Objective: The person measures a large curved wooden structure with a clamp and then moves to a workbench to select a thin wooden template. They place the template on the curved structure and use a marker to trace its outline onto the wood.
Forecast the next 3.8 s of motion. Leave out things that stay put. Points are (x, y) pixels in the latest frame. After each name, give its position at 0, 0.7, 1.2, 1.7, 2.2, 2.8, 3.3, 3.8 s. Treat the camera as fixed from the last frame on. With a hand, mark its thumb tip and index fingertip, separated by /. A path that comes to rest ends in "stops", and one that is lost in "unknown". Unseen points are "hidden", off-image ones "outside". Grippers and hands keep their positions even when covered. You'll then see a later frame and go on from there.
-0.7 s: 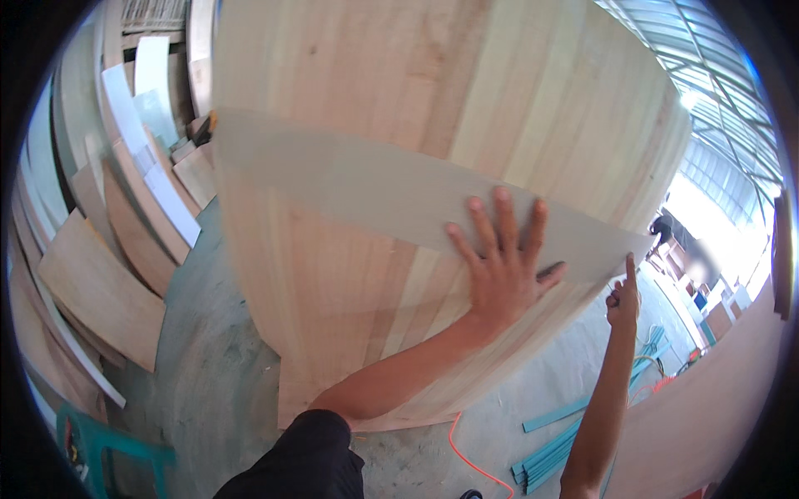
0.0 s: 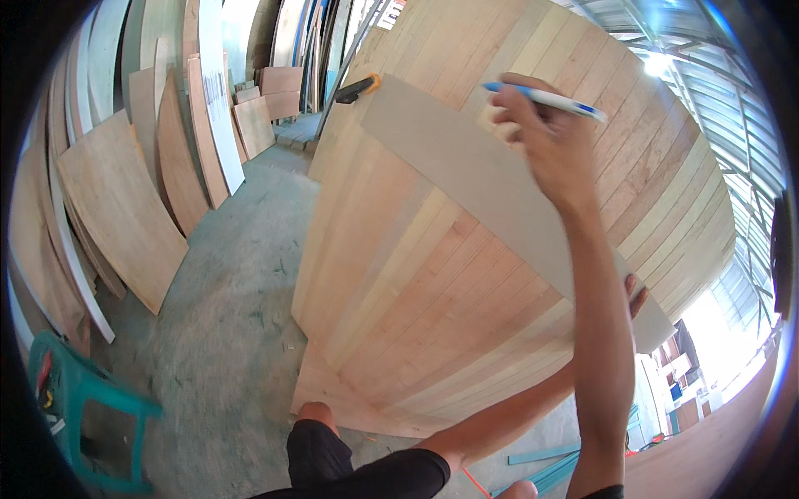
blue and white pen: (546, 99) (427, 72) (518, 139) (608, 240) (646, 290) (662, 307) (672, 330) (678, 338)
right hand: (509, 89)/(503, 86) (408, 78)/(412, 82) (499, 136)/(496, 135) (592, 232)/(587, 218) (634, 284)/(627, 271) (651, 302)/(643, 290) (664, 323)/(657, 312) (676, 332)/(670, 325)

